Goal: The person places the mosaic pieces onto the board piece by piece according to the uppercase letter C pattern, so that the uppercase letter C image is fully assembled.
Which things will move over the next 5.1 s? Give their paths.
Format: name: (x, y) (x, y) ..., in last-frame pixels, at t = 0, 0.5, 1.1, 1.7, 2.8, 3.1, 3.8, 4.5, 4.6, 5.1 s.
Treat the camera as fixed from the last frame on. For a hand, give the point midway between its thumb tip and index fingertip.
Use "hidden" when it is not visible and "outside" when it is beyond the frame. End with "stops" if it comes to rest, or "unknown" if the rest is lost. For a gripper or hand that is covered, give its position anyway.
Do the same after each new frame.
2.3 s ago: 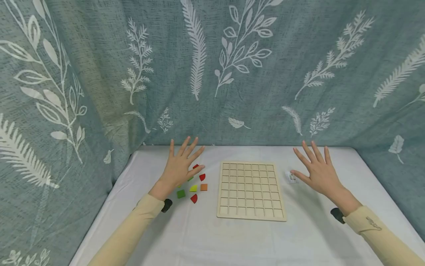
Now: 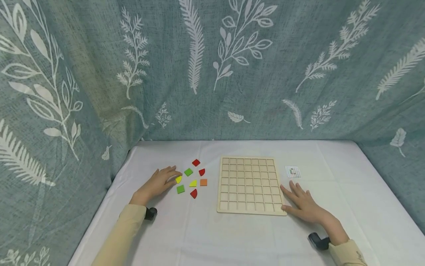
yellow quarter-circle mosaic piece: (179, 180) (179, 180) (185, 178) (196, 175) (213, 172) (217, 171) (227, 168) (234, 166) (235, 166) (238, 166)
left hand: (172, 177) (172, 179) (176, 178) (186, 175) (204, 171) (208, 170) (218, 167) (225, 166) stops

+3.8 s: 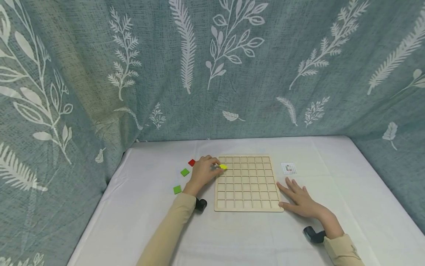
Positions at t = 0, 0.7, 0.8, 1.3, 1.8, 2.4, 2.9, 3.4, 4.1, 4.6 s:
yellow quarter-circle mosaic piece: (223, 167) (230, 165) (231, 165) (234, 165) (235, 166) stops
left hand: (214, 167) (221, 165) (222, 165) (224, 166) (223, 165) (226, 165) (228, 166) (226, 166) (222, 166) (211, 164)

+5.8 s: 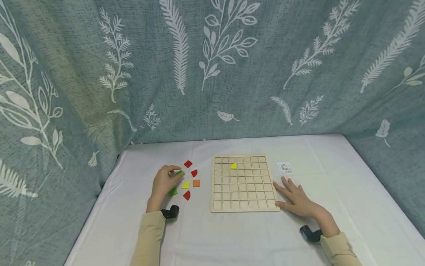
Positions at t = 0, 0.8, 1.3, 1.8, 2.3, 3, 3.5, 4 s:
green square mosaic piece: (181, 173) (180, 173) (186, 173) (194, 171) (204, 170) (217, 172) (223, 173) (229, 172)
left hand: (175, 171) (171, 173) (177, 173) (185, 172) (195, 170) (207, 172) (214, 172) (219, 170)

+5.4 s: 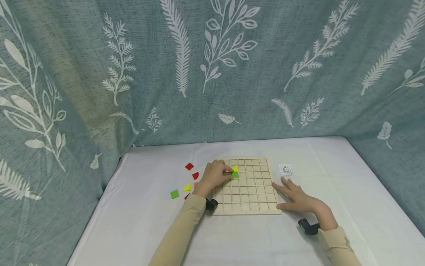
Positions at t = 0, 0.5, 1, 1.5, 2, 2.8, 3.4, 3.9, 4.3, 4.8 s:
green square mosaic piece: (175, 194) (175, 194) (175, 194) (175, 194) (175, 194) (175, 194) (175, 194) (174, 193) (178, 192) (189, 192)
left hand: (225, 173) (220, 172) (208, 175) (200, 179) (191, 181) (174, 188) (167, 192) (165, 192) (169, 191) (179, 192)

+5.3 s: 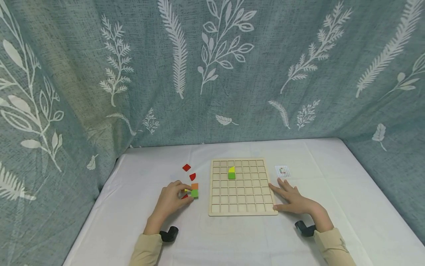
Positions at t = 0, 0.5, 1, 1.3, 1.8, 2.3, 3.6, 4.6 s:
green square mosaic piece: (195, 194) (207, 193) (217, 191) (221, 190) (227, 184) (232, 182) stops
left hand: (185, 192) (198, 192) (208, 190) (212, 187) (217, 183) (222, 180) (217, 178) (193, 173)

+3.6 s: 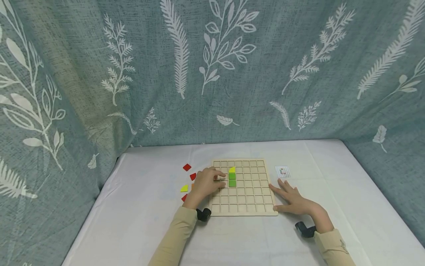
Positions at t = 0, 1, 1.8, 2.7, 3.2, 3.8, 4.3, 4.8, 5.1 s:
red square mosaic piece: (187, 167) (187, 167) (187, 167) (187, 167) (188, 167) (195, 167) (202, 167) (210, 167) (215, 167)
left hand: (217, 178) (194, 173) (180, 167) (180, 167) (180, 167) (186, 166) (194, 167) (202, 167) (207, 167)

